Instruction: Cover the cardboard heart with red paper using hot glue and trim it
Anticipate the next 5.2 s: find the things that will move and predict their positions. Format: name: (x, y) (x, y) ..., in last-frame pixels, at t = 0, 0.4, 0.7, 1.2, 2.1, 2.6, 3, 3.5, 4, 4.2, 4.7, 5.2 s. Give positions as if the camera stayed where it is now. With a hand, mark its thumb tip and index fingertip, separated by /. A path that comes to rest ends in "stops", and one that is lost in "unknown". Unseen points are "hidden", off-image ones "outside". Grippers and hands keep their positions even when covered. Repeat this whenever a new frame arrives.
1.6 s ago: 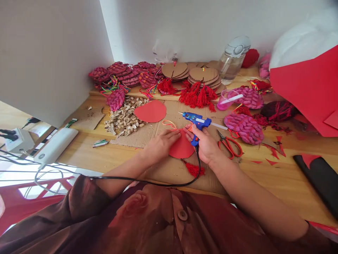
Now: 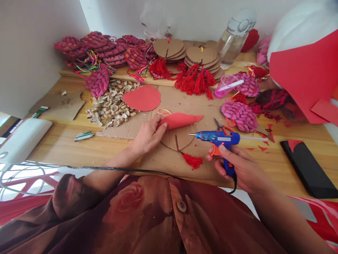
blue hot glue gun: (222, 140) (202, 130) (200, 129) (199, 129) (197, 128) (193, 125) (192, 124) (194, 125) (193, 126) (192, 127) (192, 125) (189, 123)
red paper cutout: (180, 121) (177, 116) stops
left hand: (166, 124)/(165, 127) (163, 120)/(166, 119) (164, 120)/(166, 116) stops
right hand: (218, 145)/(212, 152) (195, 136)/(195, 143) (193, 136)/(195, 144) (192, 136)/(199, 146) (192, 136)/(204, 142) (189, 133)/(202, 139) (187, 131)/(203, 139) (188, 133)/(206, 142) (188, 135)/(206, 142) (187, 137)/(204, 143) (188, 134)/(203, 140) (187, 132)/(204, 139)

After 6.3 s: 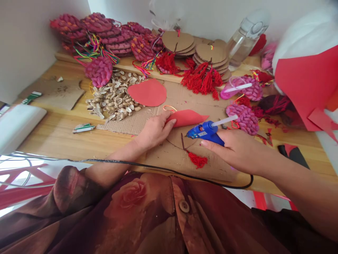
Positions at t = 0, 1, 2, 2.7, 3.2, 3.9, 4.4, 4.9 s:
blue hot glue gun: (205, 132) (225, 139) (229, 126) (224, 119) (219, 118) (205, 118) stops
red paper cutout: (185, 118) (184, 129) (186, 131) (179, 134) (165, 105) (161, 111) stops
cardboard heart with red tassel: (182, 137) (184, 147) (185, 148) (179, 132) stops
left hand: (174, 120)/(173, 122) (172, 136)/(179, 135) (174, 137)/(178, 138) (164, 138)/(171, 136) (148, 114)/(155, 111) (162, 125)/(163, 120) (165, 130)/(163, 120) (165, 130)/(162, 121)
right hand: (202, 140)/(216, 149) (222, 146)/(212, 153) (224, 129)/(214, 135) (218, 122)/(211, 129) (214, 119)/(208, 124) (201, 119)/(198, 129) (199, 120)/(203, 130) (200, 120)/(205, 130)

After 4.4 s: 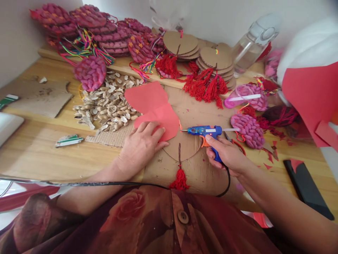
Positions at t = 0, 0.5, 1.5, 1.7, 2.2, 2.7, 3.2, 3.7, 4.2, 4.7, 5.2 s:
blue hot glue gun: (209, 133) (209, 133) (209, 133) (208, 131) (210, 134) (210, 134) (208, 131) (208, 131) (209, 133) (209, 135) (222, 135)
left hand: (165, 142)/(163, 131) (165, 142)/(162, 132) (164, 143)/(162, 132) (164, 143)/(163, 132) (164, 143)/(163, 132) (164, 143)/(163, 132) (164, 142)/(162, 132) (164, 142)/(162, 132) (164, 142)/(162, 132) (165, 142)/(162, 132) (157, 136)/(160, 131)
right hand: (203, 134)/(208, 144) (204, 134)/(209, 144) (205, 135)/(207, 143) (205, 134)/(207, 142) (206, 134)/(208, 143) (206, 135)/(208, 144) (206, 134)/(208, 143) (206, 133)/(208, 142) (206, 135)/(209, 143) (205, 135)/(207, 143) (218, 135)/(218, 149)

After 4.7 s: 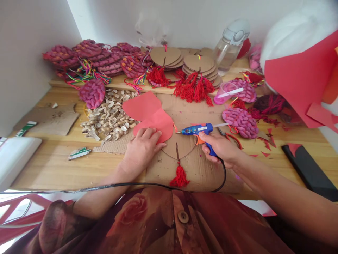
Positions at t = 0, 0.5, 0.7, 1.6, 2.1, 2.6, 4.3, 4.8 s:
blue hot glue gun: (201, 131) (212, 129) (211, 128) (209, 128) (206, 129) (216, 127) (41, 119) (59, 121)
red paper cutout: (157, 126) (156, 125) (156, 124) (181, 140) (179, 140) (178, 139) hidden (177, 141)
left hand: (162, 143)/(159, 134) (154, 139)/(157, 134) (143, 134)/(148, 129) (169, 154)/(175, 148) (167, 151)/(172, 146) (162, 153)/(173, 146) (49, 134)/(45, 147) unknown
right hand: (198, 131)/(201, 138) (209, 130)/(210, 142) (211, 128)/(204, 134) (206, 127)/(198, 127) (203, 130)/(196, 130) (214, 128)/(203, 131) unknown

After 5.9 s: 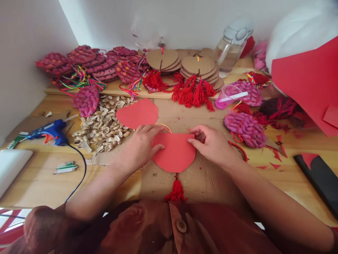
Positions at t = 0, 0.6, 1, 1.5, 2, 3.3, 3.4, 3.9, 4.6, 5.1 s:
left hand: (162, 143)/(167, 128) (161, 142)/(163, 132) (160, 138)/(162, 137) (159, 139)/(162, 137) (159, 139)/(162, 137) (159, 139)/(163, 136) (158, 139)/(163, 137) (158, 139)/(165, 136) (156, 140)/(159, 138) (154, 150)/(154, 133)
right hand: (191, 140)/(190, 134) (189, 137)/(189, 137) (188, 135)/(188, 135) (187, 135)/(185, 132) (187, 135)/(184, 132) (188, 137)/(183, 135) stops

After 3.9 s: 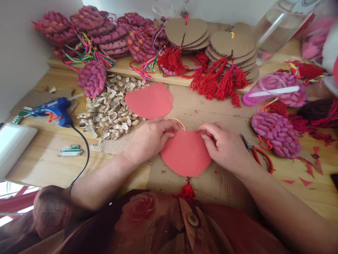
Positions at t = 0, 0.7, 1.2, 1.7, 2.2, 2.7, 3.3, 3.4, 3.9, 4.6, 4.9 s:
left hand: (170, 133)/(178, 131) (168, 133)/(172, 132) (164, 144)/(167, 126) (164, 149)/(166, 130) (167, 148)/(169, 137) (166, 149)/(168, 138) (165, 149)/(169, 137) (164, 149)/(169, 136) (168, 146)/(178, 131) (173, 143)/(175, 132) (171, 138)/(175, 133)

